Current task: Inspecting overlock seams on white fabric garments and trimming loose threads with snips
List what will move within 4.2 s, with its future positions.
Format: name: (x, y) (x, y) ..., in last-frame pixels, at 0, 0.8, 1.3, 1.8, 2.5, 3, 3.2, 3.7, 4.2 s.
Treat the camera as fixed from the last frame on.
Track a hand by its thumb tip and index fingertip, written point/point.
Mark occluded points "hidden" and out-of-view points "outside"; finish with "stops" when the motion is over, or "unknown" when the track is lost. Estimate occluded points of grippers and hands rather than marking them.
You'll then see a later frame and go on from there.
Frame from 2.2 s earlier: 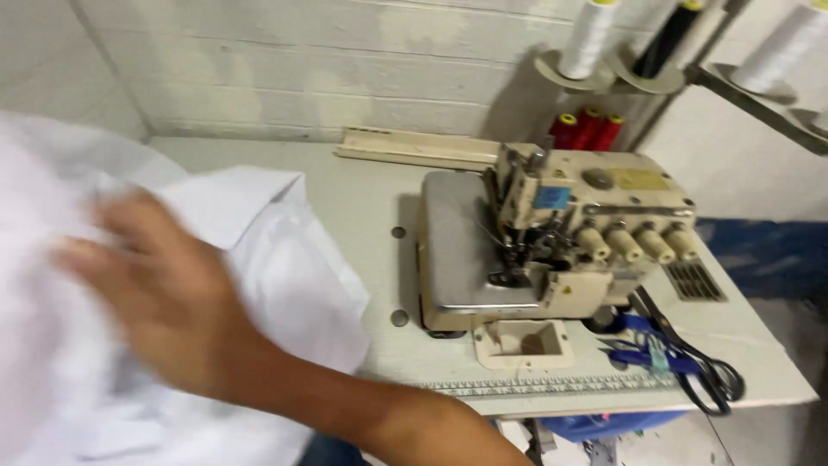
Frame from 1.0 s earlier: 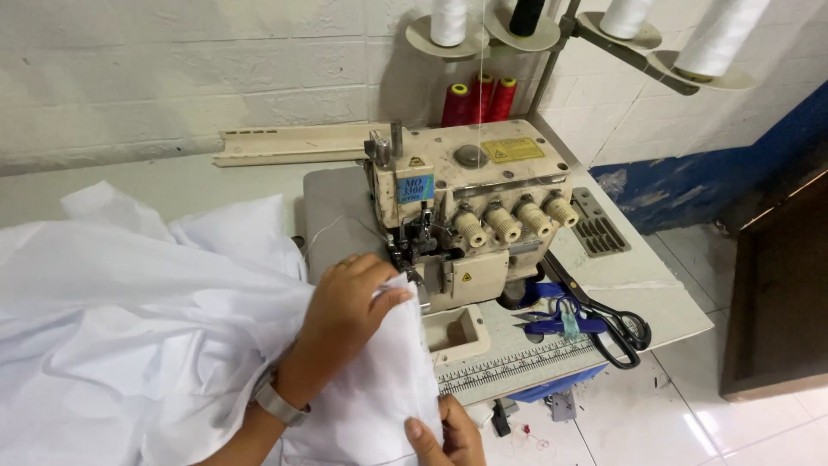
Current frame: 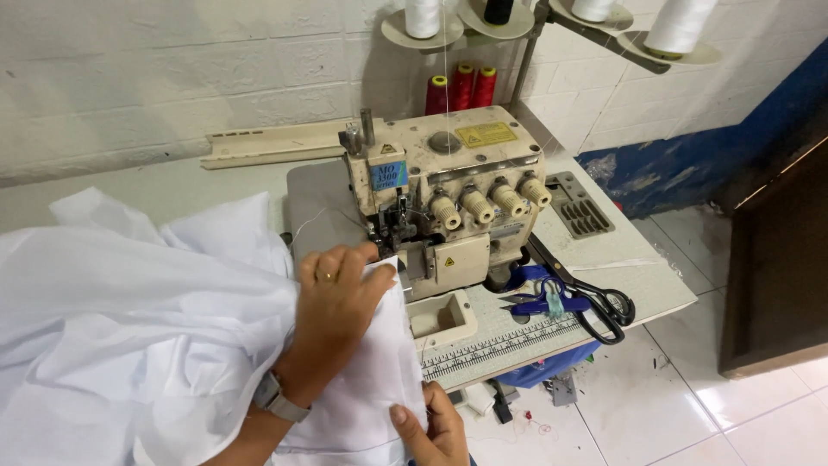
white fabric garment: (194, 343) (193, 324) (197, 305) (196, 321) (200, 325) (196, 322) (194, 323) (199, 322) (207, 315)
left hand: (385, 272)/(380, 275) (385, 317)/(390, 279) (384, 305)/(388, 275) (386, 306)/(390, 273) (389, 300)/(392, 269) (389, 300)/(393, 269) (389, 297)/(390, 265) (393, 295)/(391, 260) (390, 284)/(387, 262)
right hand: (396, 408)/(414, 420) (388, 427)/(407, 439) unknown

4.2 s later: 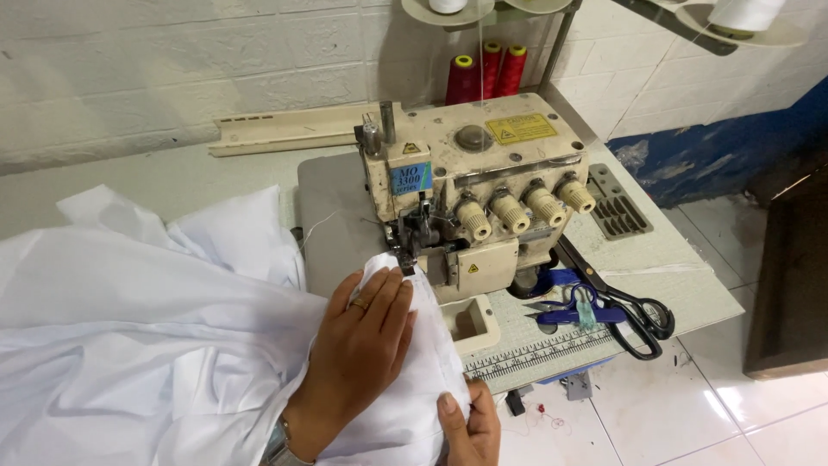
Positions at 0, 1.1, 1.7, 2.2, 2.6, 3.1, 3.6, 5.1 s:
white fabric garment: (207, 343) (213, 327) (207, 323) (206, 316) (202, 321) (226, 361) (219, 394) (145, 359)
left hand: (413, 310)/(410, 284) (388, 276)/(391, 264) (380, 259)/(375, 251) (374, 237)/(367, 227) (366, 231)/(360, 223) (399, 430)/(396, 411) outside outside/(201, 400)
right hand: (446, 396)/(453, 412) (428, 359)/(436, 377) (420, 338)/(427, 353) (424, 313)/(424, 332) (415, 298)/(436, 336) (496, 373)/(480, 376) (469, 420)/(460, 410) (289, 465)/(268, 417)

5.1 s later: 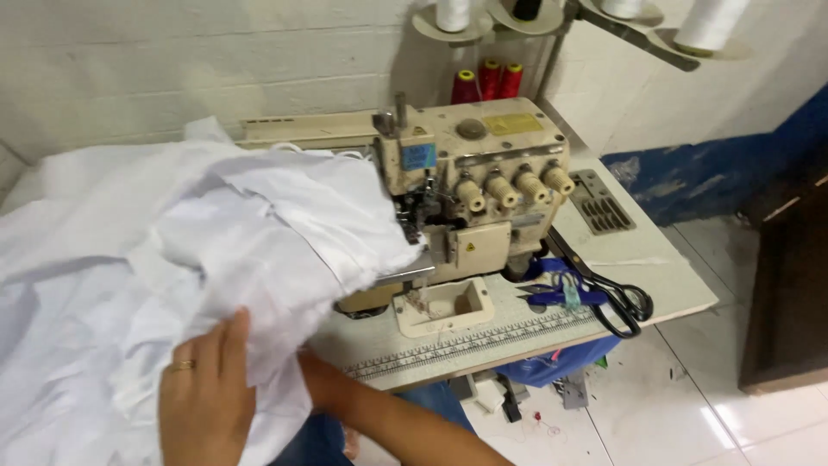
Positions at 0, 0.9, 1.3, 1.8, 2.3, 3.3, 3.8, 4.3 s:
white fabric garment: (194, 278) (136, 345) (115, 315) (216, 267) (237, 258) (247, 259) (254, 253) (262, 246)
left hand: (240, 376)/(239, 311) (144, 275)/(144, 239) (304, 354)/(315, 341) (373, 283)/(376, 290) (394, 294)/(414, 276) (401, 274)/(413, 261) (401, 264)/(409, 257) (399, 257)/(411, 253)
right hand: (304, 380)/(287, 344) (301, 371)/(315, 334) (302, 378)/(319, 330) (370, 316)/(361, 307) (405, 327)/(403, 307) (418, 294)/(407, 283) (409, 307)/(405, 289) (417, 296)/(405, 301)

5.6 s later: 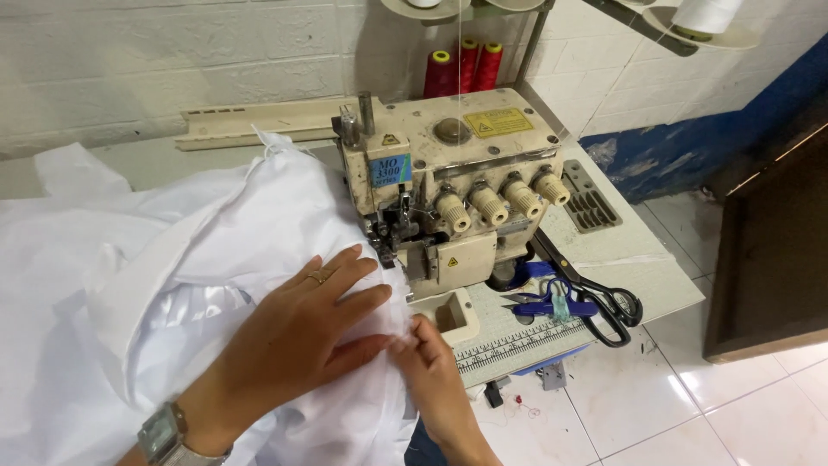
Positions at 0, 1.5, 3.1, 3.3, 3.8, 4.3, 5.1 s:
white fabric garment: (194, 298) (212, 294) (196, 312) (194, 312) (197, 316) (202, 311) (213, 288)
left hand: (391, 341)/(384, 300) (380, 297)/(373, 254) unknown
right hand: (390, 339)/(396, 344) (407, 301)/(416, 330) (407, 350)/(396, 352) (393, 352)/(391, 358) (418, 335)/(425, 360) (419, 318)/(422, 341) (401, 319)/(415, 341)

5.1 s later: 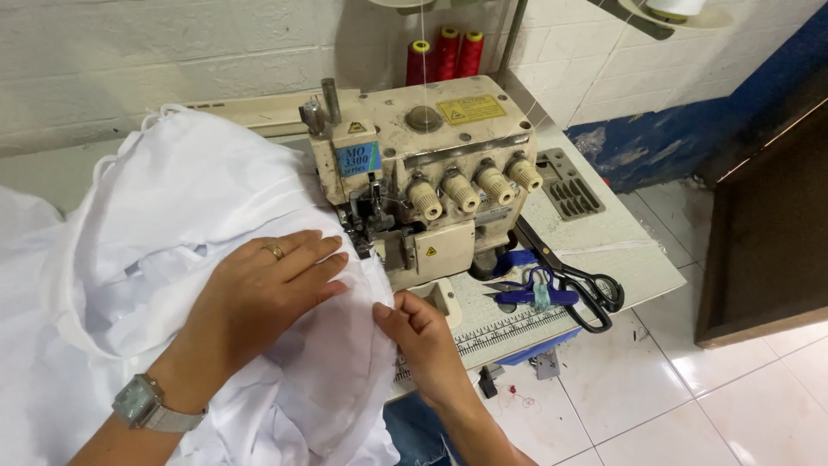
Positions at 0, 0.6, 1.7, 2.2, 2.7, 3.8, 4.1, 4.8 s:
white fabric garment: (181, 278) (183, 275) (169, 315) (151, 305) (156, 297) (156, 281) (172, 276) (143, 298)
left hand: (339, 282)/(339, 261) (332, 271)/(332, 251) (354, 448)/(348, 450) (287, 296)/(328, 291) (283, 273)/(320, 270) (277, 242)/(308, 234) (310, 331)/(327, 288) (317, 380)/(311, 385)
right hand: (377, 307)/(391, 328) (386, 295)/(387, 320) (402, 337)/(380, 352) (388, 340)/(399, 364) (381, 319)/(392, 344) (379, 282)/(378, 302) (409, 357)/(398, 320) unknown

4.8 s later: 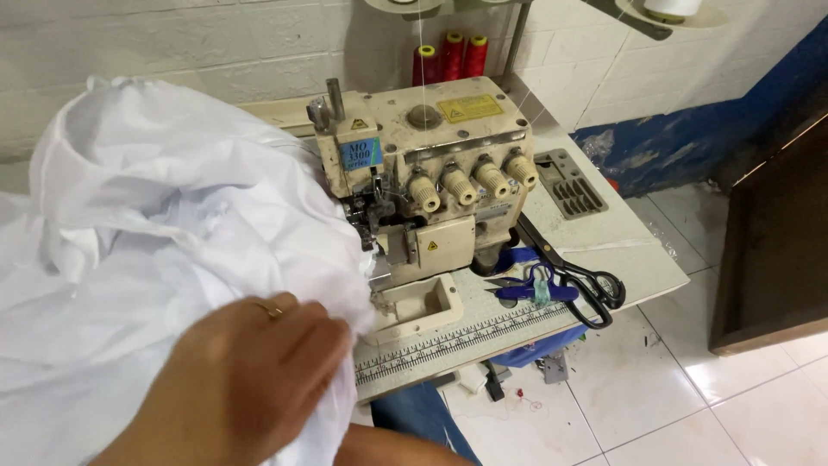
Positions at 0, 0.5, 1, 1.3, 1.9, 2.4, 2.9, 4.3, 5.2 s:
white fabric garment: (181, 265) (180, 275) (193, 261) (186, 261) (192, 258) (196, 251) (178, 253) (189, 264) (187, 264)
left hand: (335, 348)/(329, 352) (358, 407)/(351, 404) (377, 291)/(353, 300) (377, 285)/(354, 291) (365, 280)/(346, 263) (347, 259)/(341, 243) (334, 252)/(335, 232) (383, 348)/(371, 305) (357, 275)/(358, 262)

